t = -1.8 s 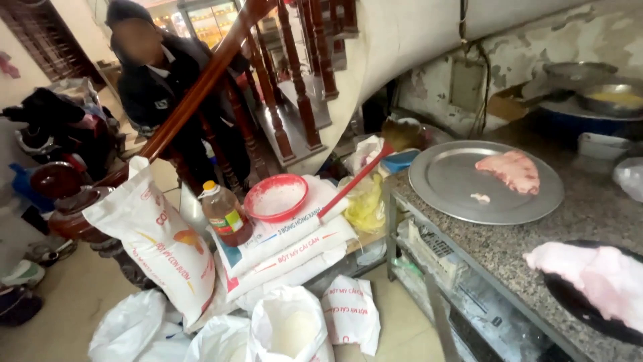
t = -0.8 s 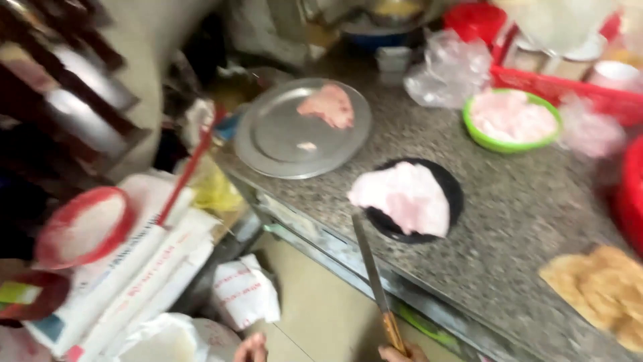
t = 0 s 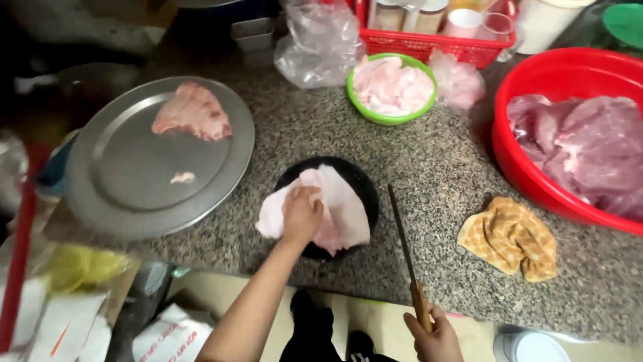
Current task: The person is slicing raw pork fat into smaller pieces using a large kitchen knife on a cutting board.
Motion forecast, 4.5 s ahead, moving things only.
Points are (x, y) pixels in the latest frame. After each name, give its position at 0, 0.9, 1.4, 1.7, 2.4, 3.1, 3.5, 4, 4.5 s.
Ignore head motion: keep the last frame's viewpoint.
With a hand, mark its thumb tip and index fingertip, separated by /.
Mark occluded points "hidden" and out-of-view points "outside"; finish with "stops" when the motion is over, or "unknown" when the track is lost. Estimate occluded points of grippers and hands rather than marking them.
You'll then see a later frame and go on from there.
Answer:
large kitchen knife with wooden handle: (410, 263) (415, 228) (370, 206) (358, 213) (347, 191) (342, 189) (355, 214) (358, 218) (379, 221)
left hand: (317, 202)/(318, 191) (318, 157)/(322, 147) (321, 189)/(304, 179) (317, 184)/(305, 176) (316, 189)/(307, 180) (318, 187)/(310, 179) (319, 185)/(310, 179) (315, 186)/(309, 182) (323, 194)/(313, 180)
right hand: (407, 314)/(413, 312) (402, 278)/(406, 275) (383, 252)/(390, 230) (379, 256)/(380, 232) (360, 223)/(359, 204) (363, 227)/(360, 212) (373, 247)/(370, 227) (378, 250)/(370, 229) (403, 260)/(400, 240)

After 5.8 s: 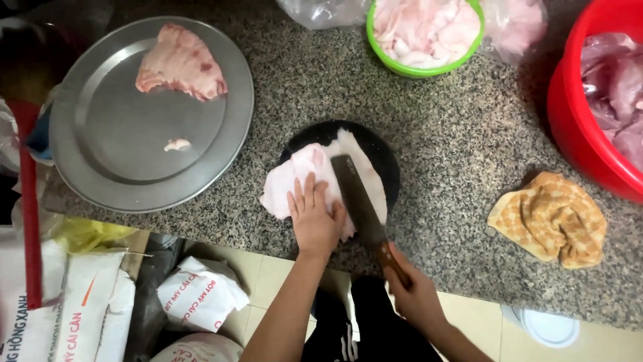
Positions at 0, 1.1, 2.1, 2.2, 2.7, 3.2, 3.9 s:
large kitchen knife with wooden handle: (369, 221) (377, 282) (378, 226) (369, 224) (351, 228) (348, 237) (398, 337)
left hand: (337, 204)/(326, 184) (336, 207)/(324, 184) (334, 220)/(322, 188) (331, 221)/(312, 190) (331, 215)/(324, 206) (334, 216)/(328, 211) (316, 228)/(326, 226)
right hand: (387, 272)/(389, 244) (402, 338)/(402, 304) (392, 279)/(397, 246) (383, 278)/(388, 247) (358, 282)/(365, 251) (352, 293)/(362, 263) outside

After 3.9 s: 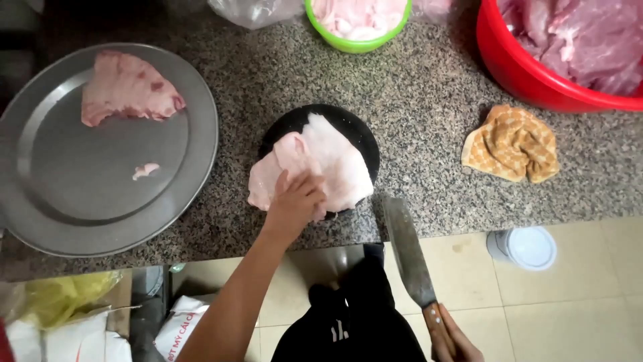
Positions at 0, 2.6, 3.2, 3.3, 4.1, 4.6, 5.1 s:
large kitchen knife with wooden handle: (418, 282) (397, 257) (385, 234) (374, 221) (374, 174) (443, 130) (358, 164)
pale slab of pork fat with skin: (311, 169) (307, 168) (309, 169) (310, 166) (311, 152) (322, 157) (321, 153)
left hand: (313, 209)/(322, 204) (313, 213)/(310, 201) (303, 227)/(306, 200) (314, 229)/(306, 198) (314, 182)/(316, 166) (340, 206)/(339, 187) (348, 191)/(338, 186)
right hand: (431, 335)/(426, 310) (436, 289)/(425, 268) (414, 257)/(401, 243) (401, 247)/(391, 225) (396, 196)/(385, 178) (462, 164)/(458, 146) (382, 201)/(376, 183)

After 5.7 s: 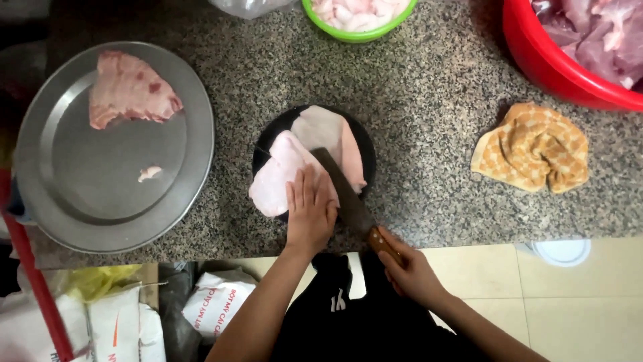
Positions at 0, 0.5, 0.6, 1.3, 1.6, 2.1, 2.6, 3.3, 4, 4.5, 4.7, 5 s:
large kitchen knife with wooden handle: (353, 209) (394, 285) (414, 276) (371, 193) (355, 172) (352, 176) (330, 151) (358, 183) (386, 194) (351, 187) (348, 186) (332, 176)
left hand: (331, 201)/(324, 173) (319, 205)/(319, 178) (311, 206)/(318, 181) (311, 227)/(299, 211) (312, 160)/(291, 163) (298, 163)/(288, 167) (296, 163)/(288, 166) (297, 166)/(290, 172) (295, 160)/(269, 168) (288, 167)/(279, 173) stops
right hand: (382, 255)/(379, 226) (427, 326)/(420, 297) (442, 325)/(439, 295) (405, 239)/(400, 209) (387, 214)/(382, 189) (387, 217)/(378, 191) (362, 188)/(351, 162) (398, 211)/(382, 192) (431, 234)/(417, 204) (389, 222)/(378, 197) (386, 226)/(375, 198) (369, 212)/(359, 187)

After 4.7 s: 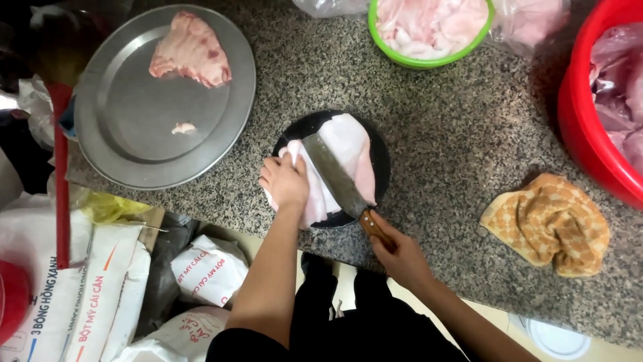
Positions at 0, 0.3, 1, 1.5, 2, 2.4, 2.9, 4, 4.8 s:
large kitchen knife with wooden handle: (347, 193) (335, 179) (351, 227) (393, 280) (338, 212) (354, 197) (389, 182) (368, 193) (348, 167)
pale slab of pork fat with skin: (320, 170) (322, 170) (323, 171) (315, 170) (311, 171) (313, 163) (331, 158) (335, 156) (338, 156)
left hand: (301, 158)/(292, 164) (300, 158)/(293, 164) (288, 160)/(283, 164) (304, 198)/(297, 170) (313, 233)/(308, 199) (313, 209)/(318, 182) (324, 194)/(336, 177) (335, 173)/(319, 145) (339, 176)/(323, 150)
right hand: (369, 241)/(368, 212) (358, 223)/(357, 198) (383, 273)/(378, 244) (419, 317)/(413, 300) (354, 243)/(358, 218) (367, 223)/(371, 200) (396, 213)/(406, 188) (382, 245)/(388, 220) (363, 209)/(368, 191)

